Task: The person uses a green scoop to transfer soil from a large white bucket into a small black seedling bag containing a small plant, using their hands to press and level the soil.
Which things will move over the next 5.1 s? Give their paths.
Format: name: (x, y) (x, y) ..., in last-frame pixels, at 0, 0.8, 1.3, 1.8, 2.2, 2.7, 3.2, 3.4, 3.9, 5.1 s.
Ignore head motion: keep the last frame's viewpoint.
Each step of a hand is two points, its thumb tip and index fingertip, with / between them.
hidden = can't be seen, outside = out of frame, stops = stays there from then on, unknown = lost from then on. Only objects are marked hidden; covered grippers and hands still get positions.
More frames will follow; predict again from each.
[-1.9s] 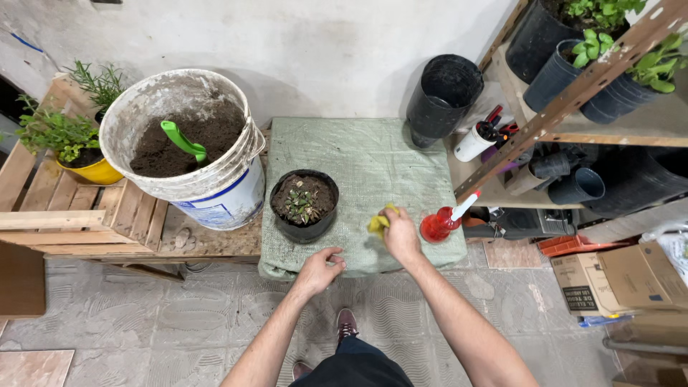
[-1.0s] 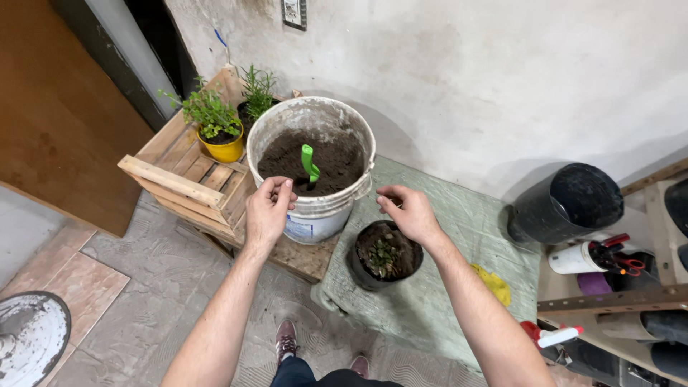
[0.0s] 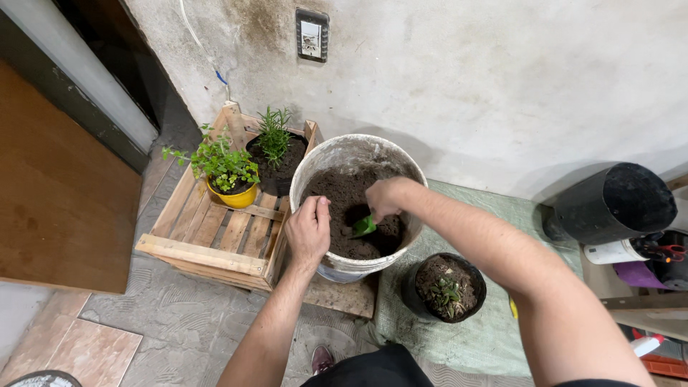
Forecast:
green plastic scoop: (367, 223) (362, 187) (370, 217) (366, 205) (362, 195) (373, 200) (371, 215) (376, 211) (395, 218) (354, 202)
right hand: (376, 223)/(383, 218) (381, 184)/(388, 190) (381, 225)/(396, 223) (403, 212)/(408, 212) (379, 208)/(389, 209) (371, 211)/(371, 201) (364, 228)/(365, 218) (366, 222)/(365, 215) (404, 208)/(401, 203) (352, 208)/(350, 201)

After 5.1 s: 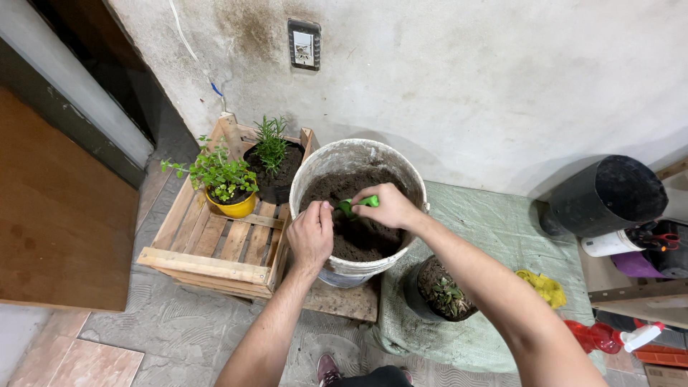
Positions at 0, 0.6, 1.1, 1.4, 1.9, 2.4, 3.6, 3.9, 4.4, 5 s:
green plastic scoop: (354, 205) (353, 197) (361, 210) (373, 215) (415, 223) (418, 221) (406, 221) (410, 220) (420, 222) (512, 252)
left hand: (325, 203)/(329, 213) (324, 204)/(330, 214) (324, 203)/(330, 211) (330, 204)/(330, 208) (332, 209)/(330, 213) (333, 206)/(330, 213) (376, 238)/(368, 199) (373, 233)/(356, 197) (362, 222)/(341, 208) (396, 252)/(400, 237)
right hand: (352, 211)/(350, 204) (346, 202)/(348, 196) (352, 208)/(351, 203) (384, 200)/(381, 200) (447, 213)/(441, 214) (453, 215)/(445, 215) (435, 216)/(428, 215) (439, 215)/(431, 213) (453, 218)/(446, 216) (564, 255)/(552, 251)

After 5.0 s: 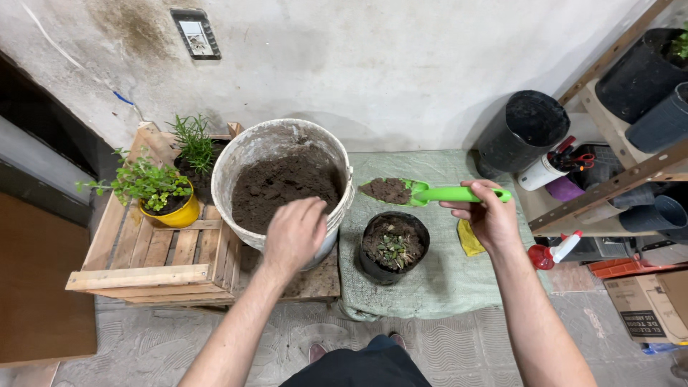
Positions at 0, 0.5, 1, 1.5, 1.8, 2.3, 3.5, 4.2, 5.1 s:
green plastic scoop: (430, 193) (473, 206) (459, 199) (449, 193) (439, 198) (428, 212) (394, 169) (286, 181) (309, 186)
left hand: (326, 218)/(326, 203) (383, 251)/(376, 232) (392, 257)/(375, 237) (392, 255)/(374, 239) (393, 251)/(373, 238) (392, 250)/(373, 237) (292, 190)/(291, 188) (257, 175)/(257, 189) (280, 186)/(276, 176)
right hand: (472, 185)/(463, 184) (502, 192)/(496, 193) (474, 183)/(471, 182) (454, 182)/(450, 179) (438, 199)/(435, 191) (428, 222)/(424, 214) (405, 179)/(399, 166) (279, 188)/(284, 183) (323, 167)/(321, 170)

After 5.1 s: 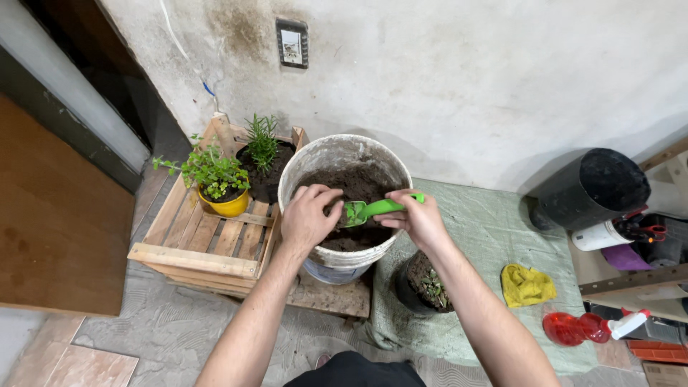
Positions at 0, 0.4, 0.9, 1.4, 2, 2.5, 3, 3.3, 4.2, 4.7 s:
green plastic scoop: (372, 210) (395, 210) (398, 214) (402, 215) (401, 214) (400, 212) (393, 208) (390, 210) (510, 245) (537, 288)
left hand: (342, 203)/(341, 194) (338, 207)/(337, 193) (334, 202)/(334, 194) (333, 202)/(332, 196) (333, 202)/(333, 196) (340, 208)/(346, 191) (355, 214)/(346, 184) (358, 221)/(350, 184) (357, 209)/(342, 181) (444, 300)/(441, 290)
right hand: (392, 195)/(386, 196) (423, 203)/(417, 202) (429, 206)/(424, 207) (438, 210)/(432, 210) (437, 210)/(431, 211) (436, 210)/(430, 210) (427, 206)/(422, 206) (423, 207)/(419, 208) (561, 252)/(552, 249) (580, 288)/(573, 289)

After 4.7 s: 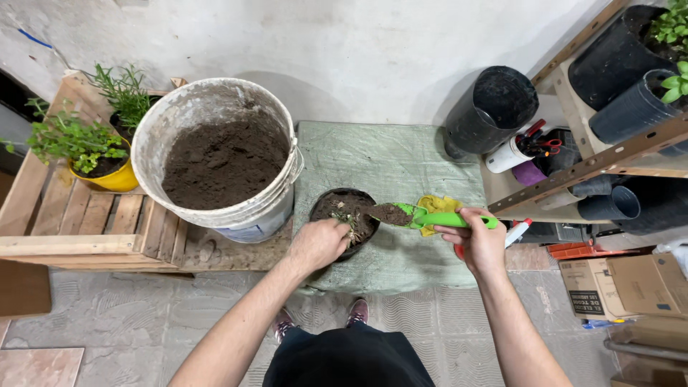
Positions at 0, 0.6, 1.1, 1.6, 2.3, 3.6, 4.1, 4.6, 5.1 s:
green plastic scoop: (427, 217) (426, 228) (422, 234) (418, 228) (383, 216) (330, 147) (254, 134) (233, 129) (212, 149)
left hand: (346, 243)/(345, 234) (341, 238)/(338, 222) (346, 226)/(341, 224) (344, 219)/(339, 219) (345, 222)/(340, 221) (272, 167)/(270, 166) (198, 158)/(193, 159) (196, 156)/(193, 165) (187, 150)/(187, 161)
right hand: (462, 211)/(458, 213) (457, 222)/(453, 223) (448, 227)/(445, 228) (436, 212)/(435, 218) (375, 190)/(392, 209) (370, 136)/(365, 134) (247, 143)/(253, 133) (219, 136)/(224, 126) (195, 155)/(203, 155)

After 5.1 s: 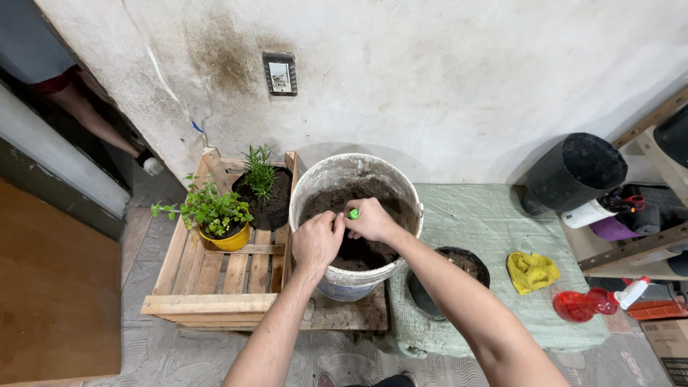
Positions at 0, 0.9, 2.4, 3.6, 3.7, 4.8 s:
green plastic scoop: (353, 215) (412, 227) (404, 235) (402, 235) (402, 236) (444, 224)
left hand: (340, 216)/(335, 226) (347, 221)/(343, 217) (338, 230)/(342, 224) (344, 236)/(344, 216) (346, 240)/(351, 221) (340, 229)/(344, 226)
right hand: (340, 221)/(343, 220) (449, 215)/(444, 221) (436, 238)/(434, 236) (436, 233)/(429, 231) (435, 233)/(429, 230) (491, 239)/(483, 230)

